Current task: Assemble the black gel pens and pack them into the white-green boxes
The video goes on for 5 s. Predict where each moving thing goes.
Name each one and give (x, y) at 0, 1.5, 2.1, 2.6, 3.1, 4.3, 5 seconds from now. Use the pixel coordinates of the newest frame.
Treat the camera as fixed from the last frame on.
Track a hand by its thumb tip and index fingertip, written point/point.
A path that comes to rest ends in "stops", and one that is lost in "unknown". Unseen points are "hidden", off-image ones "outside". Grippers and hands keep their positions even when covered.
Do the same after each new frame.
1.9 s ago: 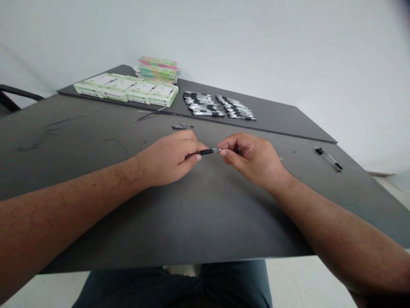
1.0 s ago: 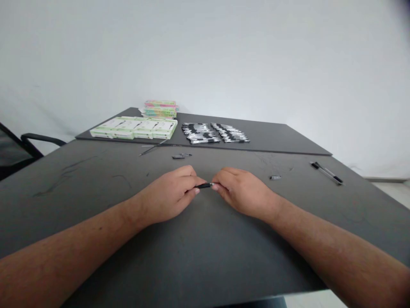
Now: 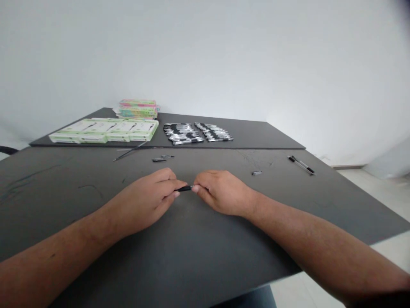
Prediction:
clear pen cap with black clip: (168, 157) (168, 157) (168, 157) (168, 157) (168, 157) (178, 154) (207, 169)
right hand: (190, 190)/(197, 195) (190, 189)/(196, 195) (191, 189)/(198, 197) (194, 188)/(198, 193) (195, 190)/(198, 194) (181, 159)/(181, 158) (207, 168)/(213, 161)

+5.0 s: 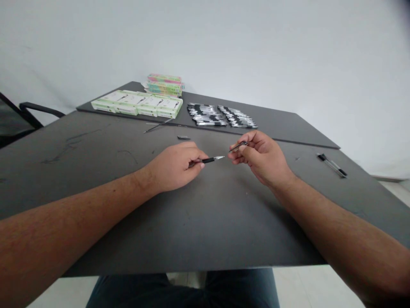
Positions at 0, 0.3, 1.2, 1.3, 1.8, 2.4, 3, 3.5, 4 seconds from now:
black gel pen: (206, 161) (206, 160) (209, 161) (209, 160) (245, 125) (242, 127) hidden hidden hidden
clear pen cap with black clip: (238, 147) (225, 153) (224, 155) (224, 156) (256, 123) hidden hidden hidden hidden
left hand: (201, 163)/(208, 164) (202, 163)/(209, 163) (204, 163)/(210, 166) (204, 164)/(210, 166) (197, 155)/(200, 145) (197, 158)/(202, 154) (198, 161)/(202, 157) (200, 156)/(208, 159) (200, 157)/(208, 160)
right hand: (235, 148)/(241, 142) (222, 155)/(227, 152) (215, 158)/(216, 155) (215, 159)/(216, 156) (253, 126)/(255, 126) (254, 130)/(251, 129) (217, 131)/(212, 128) (179, 126)/(173, 122) (168, 126)/(168, 126)

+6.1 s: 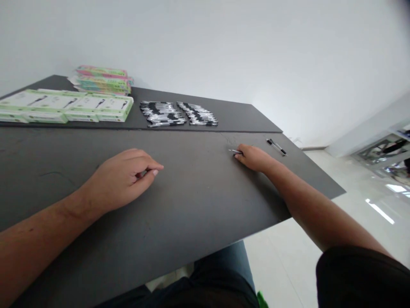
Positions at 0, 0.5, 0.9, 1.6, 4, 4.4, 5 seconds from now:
thin pen refills: (236, 151) (263, 133) (250, 139) (266, 144) hidden hidden (276, 153)
clear pen barrels with black grips: (277, 146) (277, 146) (277, 146) (277, 146) (273, 145) (279, 141) (292, 135)
left hand: (155, 169)/(160, 170) (155, 170)/(157, 171) (154, 171)/(155, 172) (152, 170)/(154, 171) (145, 169)/(148, 167) (146, 170)/(148, 168) (148, 169)/(149, 168)
right hand: (237, 157)/(237, 156) (261, 140)/(258, 143) (248, 145)/(252, 145) (265, 148)/(268, 148) (267, 145)/(272, 143) unknown

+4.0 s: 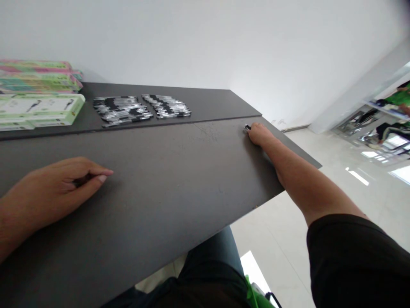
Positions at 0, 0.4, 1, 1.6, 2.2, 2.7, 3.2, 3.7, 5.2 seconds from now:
thin pen refills: hidden hidden (251, 138) (251, 138) (251, 138) (251, 138) (251, 138) (251, 138) (205, 149)
clear pen barrels with black grips: (250, 130) (254, 126) (264, 117) (166, 140) (151, 150) (154, 154) (155, 160) (177, 167) (188, 164)
left hand: (101, 178)/(108, 175) (102, 179)/(108, 176) (103, 179)/(107, 176) (155, 126)/(178, 138) (160, 136)/(167, 142) (159, 140)/(162, 140) (169, 144)/(170, 149) (186, 154)/(188, 161) (196, 148)/(192, 157)

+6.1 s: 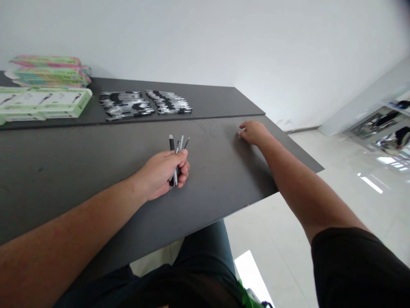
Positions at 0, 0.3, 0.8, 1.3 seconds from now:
small silver pen tip: (239, 133) (238, 134) (237, 141) (172, 161)
left hand: (192, 151)/(181, 165) (190, 155)/(190, 159) (187, 155)/(189, 159) (187, 151)/(182, 160)
right hand: (240, 133)/(240, 130) (238, 134)/(238, 136) (240, 140)/(237, 141) (189, 160)/(185, 160)

